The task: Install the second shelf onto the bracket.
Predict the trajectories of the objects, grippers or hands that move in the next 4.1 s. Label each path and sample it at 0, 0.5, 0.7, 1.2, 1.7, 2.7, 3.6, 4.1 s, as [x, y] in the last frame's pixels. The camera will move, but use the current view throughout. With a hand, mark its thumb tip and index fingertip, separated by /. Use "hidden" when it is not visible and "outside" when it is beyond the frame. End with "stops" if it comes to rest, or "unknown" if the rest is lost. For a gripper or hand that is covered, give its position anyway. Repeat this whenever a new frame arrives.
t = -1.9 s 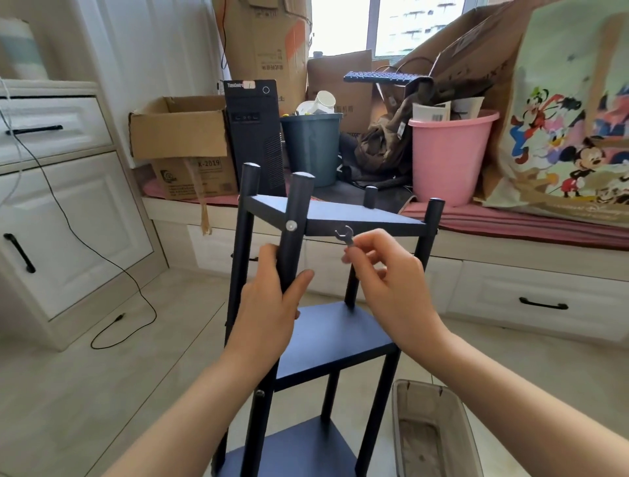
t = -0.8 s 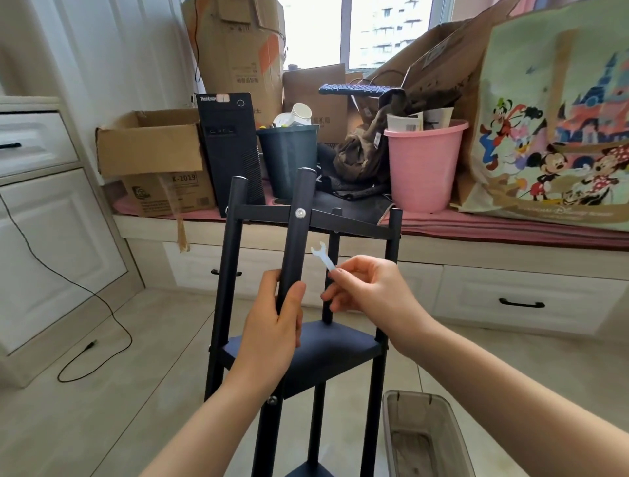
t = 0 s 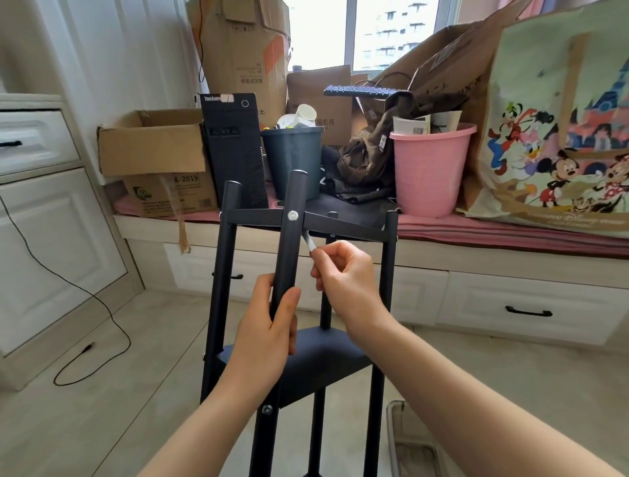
black three-tier shelf rack: [310, 356] [302, 357] [298, 357] [298, 358] [294, 359] [272, 364] [294, 365] [291, 370]
small silver wrench: [311, 244] [298, 240] [292, 241] [285, 243] [278, 243] [254, 244] [281, 246] [276, 247]
left hand: [298, 286]/[296, 278] [284, 292]/[289, 291] [277, 293]/[283, 291] [275, 294]/[279, 296] [270, 298]/[277, 294] [248, 303]/[252, 292] [267, 302]/[269, 293] [268, 307]/[271, 298]
right hand: [314, 251]/[311, 258] [299, 248]/[296, 250] [292, 250]/[287, 247] [283, 255]/[274, 251] [270, 258]/[263, 248] [246, 254]/[241, 251] [283, 254]/[283, 259] [278, 252]/[273, 261]

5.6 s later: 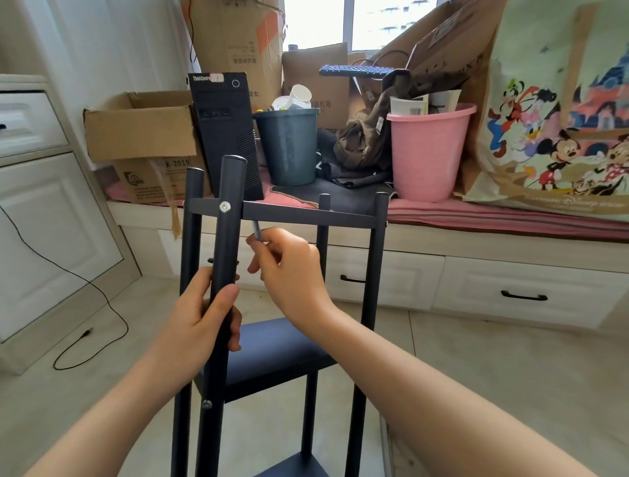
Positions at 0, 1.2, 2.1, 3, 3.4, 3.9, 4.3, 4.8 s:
black three-tier shelf rack: [268, 352] [251, 354] [301, 352] [307, 355] [296, 357] [292, 348] [298, 346] [314, 347]
small silver wrench: [258, 231] [230, 228] [320, 241] [351, 225] [356, 224] [377, 220] [382, 193] [306, 243]
left hand: [236, 287]/[242, 279] [216, 292]/[222, 298] [280, 289]/[287, 284] [229, 265]/[214, 256] [238, 266]/[239, 277] [254, 273]/[251, 274] [267, 271]/[263, 271] [282, 269]/[287, 273]
right hand: [257, 240]/[252, 247] [228, 233]/[223, 230] [315, 255]/[300, 265] [347, 238]/[335, 248] [348, 239]/[332, 245] [372, 233]/[356, 237] [380, 209]/[362, 213] [311, 253]/[294, 265]

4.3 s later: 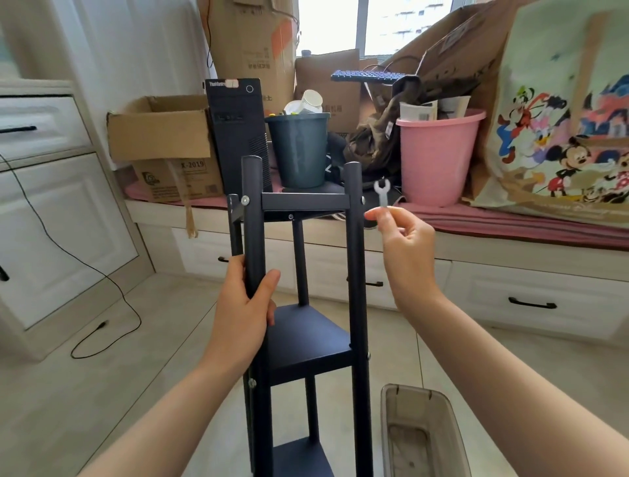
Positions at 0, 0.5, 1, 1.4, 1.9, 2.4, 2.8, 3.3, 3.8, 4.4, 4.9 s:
black three-tier shelf rack: [300, 339] [315, 340] [317, 339] [320, 341] [321, 345] [322, 344] [323, 345] [315, 345] [313, 343] [320, 344] [323, 344]
small silver wrench: [383, 197] [310, 243] [324, 241] [316, 233] [310, 228] [320, 224] [313, 225] [302, 221] [299, 222] [313, 226] [313, 225]
left hand: [273, 267]/[269, 267] [287, 266]/[292, 270] [286, 266]/[291, 264] [290, 267]/[294, 268] [298, 271]/[302, 260] [299, 271]/[301, 265] [298, 272]/[302, 266] [291, 275]/[295, 273] [285, 269]/[290, 265] [292, 270]/[295, 265] [297, 274]/[298, 275]
right hand: [381, 212]/[364, 215] [315, 252]/[299, 263] [312, 247]/[314, 250] [313, 243]/[302, 261] [313, 240]/[299, 253] [322, 229]/[309, 242] [307, 230]/[301, 243] [296, 224]/[289, 232] [297, 231]/[286, 241] [318, 230]/[305, 235] [309, 229]/[302, 234]

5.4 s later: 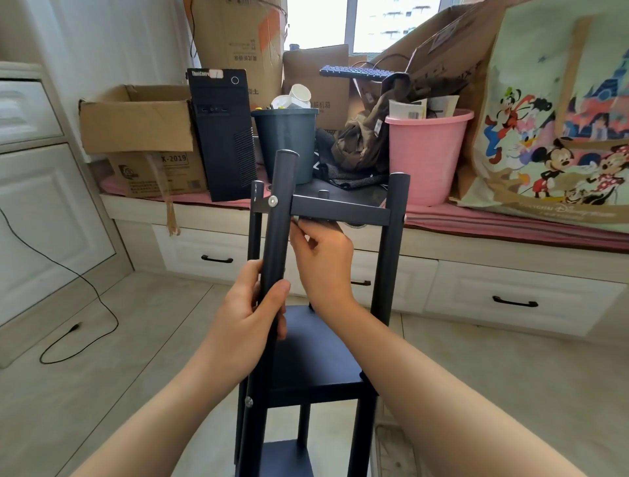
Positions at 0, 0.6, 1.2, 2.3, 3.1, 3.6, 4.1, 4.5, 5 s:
black three-tier shelf rack: [307, 352] [302, 350] [307, 351] [312, 354] [312, 352] [315, 358] [297, 354] [278, 360] [249, 375]
small silver wrench: [296, 222] [288, 219] [304, 225] [300, 223] [297, 227] [309, 287] [304, 299] [309, 308] hidden
left hand: [286, 280]/[288, 276] [279, 276]/[283, 276] [283, 274]/[286, 271] [290, 279]/[293, 276] [290, 277]/[293, 267] [291, 270]/[305, 262] [253, 261]/[274, 263] [212, 288]/[193, 289] [139, 309]/[126, 307]
right hand: [293, 221]/[287, 229] [283, 224]/[274, 231] [307, 232]/[291, 235] [295, 227]/[288, 237] [291, 236]/[283, 252] [300, 300]/[289, 315] [294, 315]/[276, 317] [306, 324]/[293, 348] [303, 339]/[292, 338]

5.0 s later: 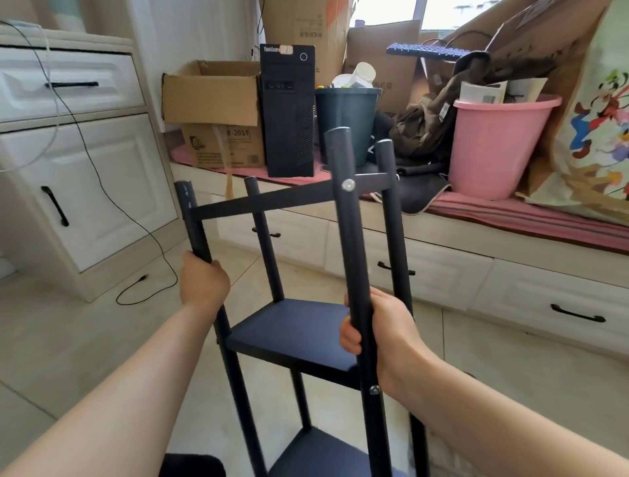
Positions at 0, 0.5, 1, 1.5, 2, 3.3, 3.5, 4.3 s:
black three-tier shelf rack: [305, 334] [285, 325] [298, 299] [305, 311] [332, 309] [339, 307] [333, 303] [326, 304]
small silver wrench: hidden hidden hidden [442, 241] [419, 217] [350, 197] [339, 194] hidden
left hand: [212, 263]/[200, 261] [196, 243]/[186, 242] [258, 213]/[246, 204] [281, 229]/[267, 223] [333, 236]/[318, 224] [332, 240]/[325, 193] [322, 239]/[315, 192] [320, 241]/[316, 192]
right hand: [360, 308]/[352, 305] [369, 293]/[365, 289] [411, 272]/[409, 266] [429, 249]/[419, 247] [400, 227]/[386, 231] [347, 209]/[334, 216] [331, 204]/[319, 214] [327, 194]/[315, 202]

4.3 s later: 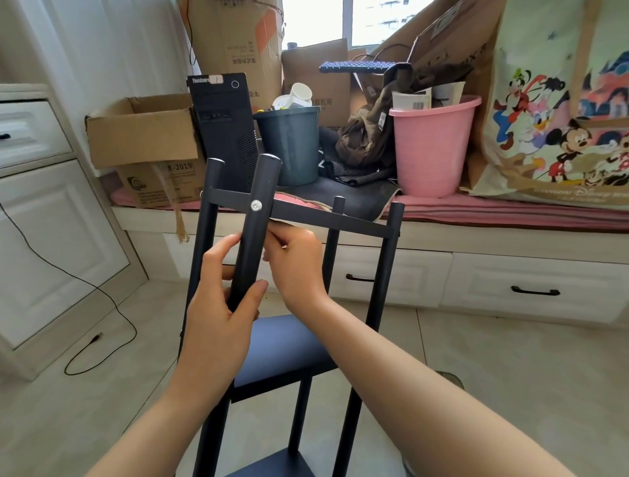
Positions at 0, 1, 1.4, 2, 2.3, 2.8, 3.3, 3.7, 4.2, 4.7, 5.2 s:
black three-tier shelf rack: [275, 352] [297, 357] [290, 356] [269, 352] [266, 352] [272, 355] [281, 355] [286, 358] [281, 355] [277, 356] [273, 355]
small silver wrench: hidden [288, 230] [288, 230] [269, 228] [260, 228] [273, 231] [279, 228] [289, 224] [277, 226] [265, 228] [264, 236]
left hand: [261, 282]/[244, 232] [272, 285]/[255, 236] [275, 286]/[261, 236] [255, 280]/[239, 232] [249, 276]/[231, 230] [256, 279]/[237, 235] [264, 281]/[246, 236] [275, 284]/[262, 237] [265, 283]/[250, 238] [255, 280]/[233, 234] [247, 280]/[224, 235]
right hand: [264, 227]/[254, 237] [285, 238]/[281, 254] [282, 235]/[270, 242] [255, 229]/[248, 235] [261, 238]/[251, 249] [280, 244]/[268, 248] [276, 236]/[270, 238] [275, 234]/[272, 239] [263, 230]/[256, 234] [264, 237]/[255, 248] [262, 254]/[252, 260]

